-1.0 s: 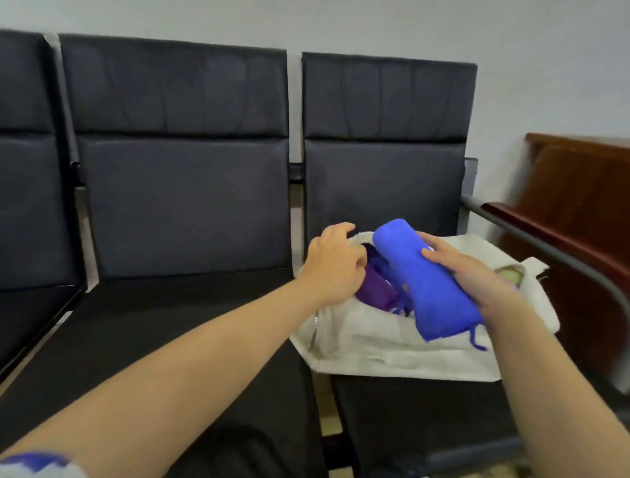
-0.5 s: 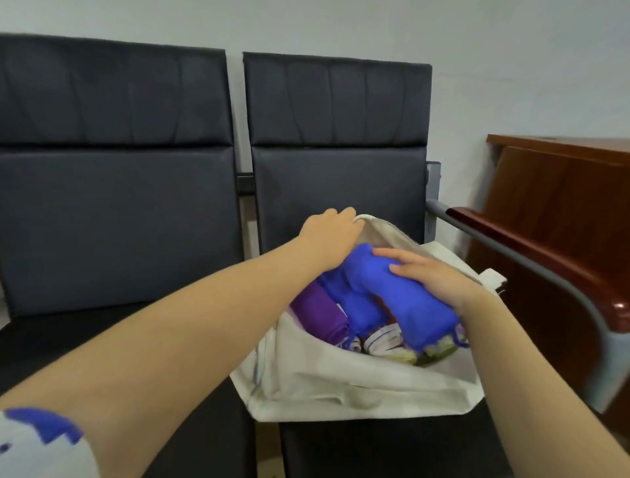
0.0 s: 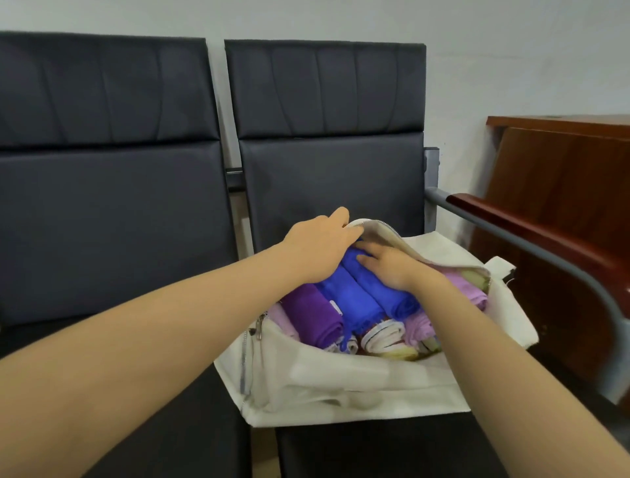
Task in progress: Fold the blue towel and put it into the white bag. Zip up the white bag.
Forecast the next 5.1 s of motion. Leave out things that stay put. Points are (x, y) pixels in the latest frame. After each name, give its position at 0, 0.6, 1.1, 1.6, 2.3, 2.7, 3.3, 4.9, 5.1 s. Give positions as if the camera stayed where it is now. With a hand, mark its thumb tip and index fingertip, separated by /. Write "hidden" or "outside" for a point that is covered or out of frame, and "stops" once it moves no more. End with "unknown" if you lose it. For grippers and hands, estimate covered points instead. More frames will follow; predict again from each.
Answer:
white zippered bag: (374, 350) (367, 361) (349, 349) (364, 300) (389, 257) (373, 269) (370, 268) (380, 260) (383, 249)
left hand: (332, 241)/(357, 224) (288, 339)/(285, 335) (312, 325)/(298, 333) (304, 351)/(306, 352) (289, 328)/(290, 317) (277, 304)/(270, 311) (350, 298)/(336, 273) (369, 283)/(366, 308) (356, 266)/(348, 294)
right hand: (358, 255)/(351, 243) (381, 340)/(391, 352) (387, 357)/(378, 361) (435, 363)/(424, 361) (470, 262)/(475, 272) (438, 270)/(451, 268) (364, 288)/(359, 267) (397, 273)/(361, 261) (364, 273)/(338, 264)

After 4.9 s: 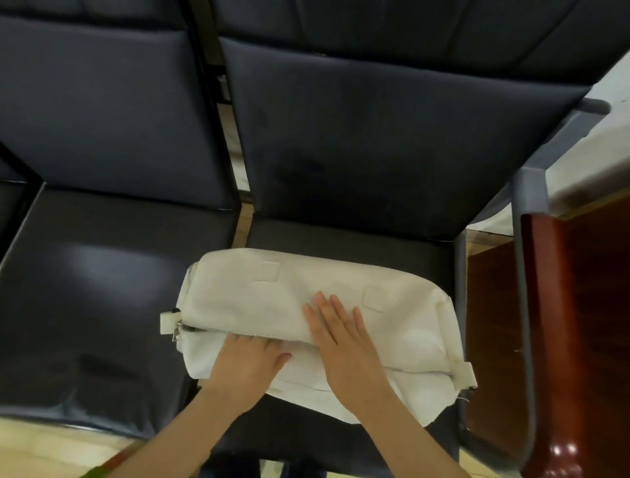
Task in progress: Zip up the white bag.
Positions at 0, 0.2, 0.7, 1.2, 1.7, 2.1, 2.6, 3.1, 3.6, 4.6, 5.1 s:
white zippered bag: (317, 333) (318, 335) (311, 330) (310, 328) (312, 331) (308, 335) (302, 336) (309, 335) stops
left hand: (290, 352)/(285, 357) (273, 351)/(261, 359) (283, 302)/(266, 305) (286, 303)/(257, 310) (247, 284)/(244, 278) (162, 321)/(157, 335) (158, 318)/(156, 330) (177, 303)/(168, 324) (278, 337)/(285, 304) (266, 323)/(251, 325) (272, 335)/(270, 328)
right hand: (330, 346)/(311, 307) (294, 337)/(287, 298) (320, 315)/(323, 324) (379, 327)/(394, 337) (299, 306)/(309, 288) (163, 325)/(191, 320) (173, 325)/(187, 326) (218, 313)/(220, 325) (283, 323)/(283, 339) (303, 331)/(305, 346) (270, 352)/(274, 362)

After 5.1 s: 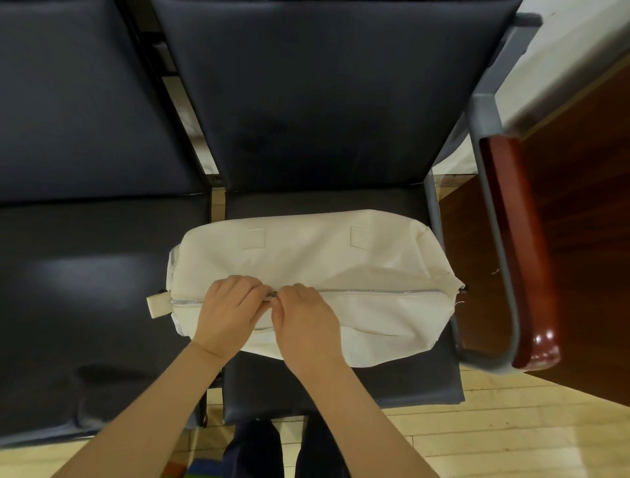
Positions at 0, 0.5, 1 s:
left hand: (272, 293)/(269, 288) (308, 304)/(306, 287) (336, 288)/(325, 292)
right hand: (274, 309)/(279, 316) (354, 288)/(358, 304) (420, 287)/(426, 303)

